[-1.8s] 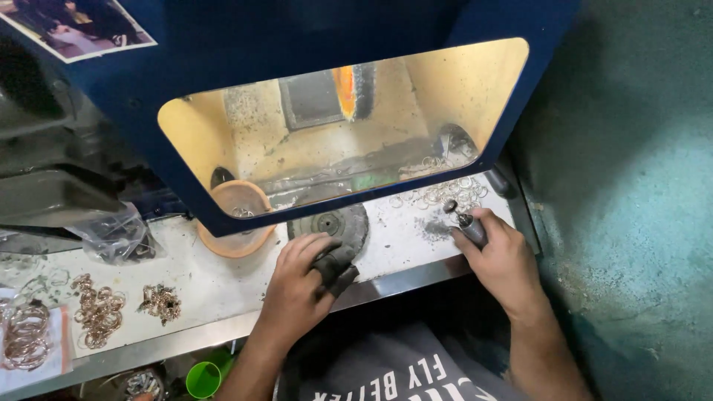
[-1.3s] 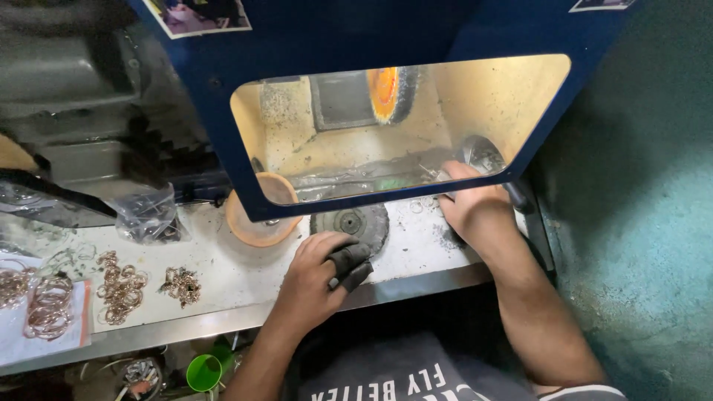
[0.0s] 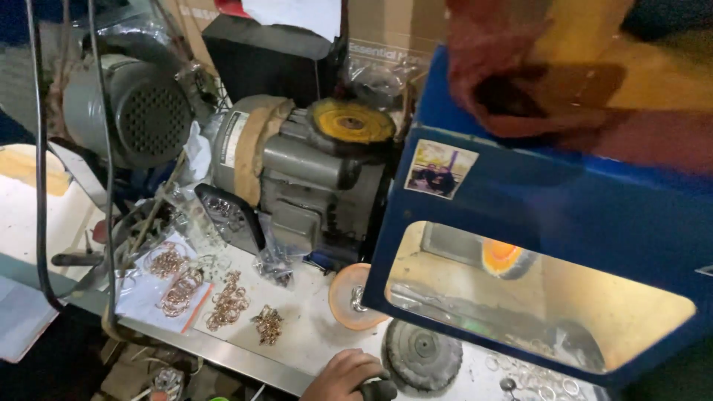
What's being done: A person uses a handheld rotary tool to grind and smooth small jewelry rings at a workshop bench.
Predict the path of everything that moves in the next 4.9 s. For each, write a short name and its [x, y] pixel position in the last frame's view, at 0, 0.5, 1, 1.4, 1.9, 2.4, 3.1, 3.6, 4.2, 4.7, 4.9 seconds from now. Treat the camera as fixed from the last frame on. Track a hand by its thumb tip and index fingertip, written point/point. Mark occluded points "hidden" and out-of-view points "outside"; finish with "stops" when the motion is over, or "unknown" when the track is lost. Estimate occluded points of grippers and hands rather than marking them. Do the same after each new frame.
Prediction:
grey handheld rotary tool: hidden hidden hidden [462, 363] [466, 369] [463, 370] [493, 395] [491, 379] [492, 396] outside [470, 400]
left hand: [364, 383]/[385, 376] [380, 398]/[382, 377] outside/[380, 391] outside/[408, 382] outside/[449, 367] outside/[449, 368] [444, 399]/[440, 379] [435, 395]/[436, 376] [419, 383]/[425, 374] stops

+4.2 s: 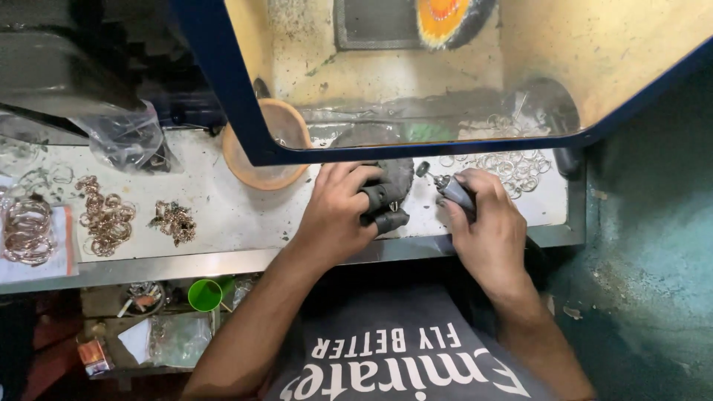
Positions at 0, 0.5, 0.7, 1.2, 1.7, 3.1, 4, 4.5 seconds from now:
grey handheld rotary tool: [458, 195] [442, 210] [435, 207] stops
right hand: [443, 201]/[461, 180] [421, 215]/[435, 196] stops

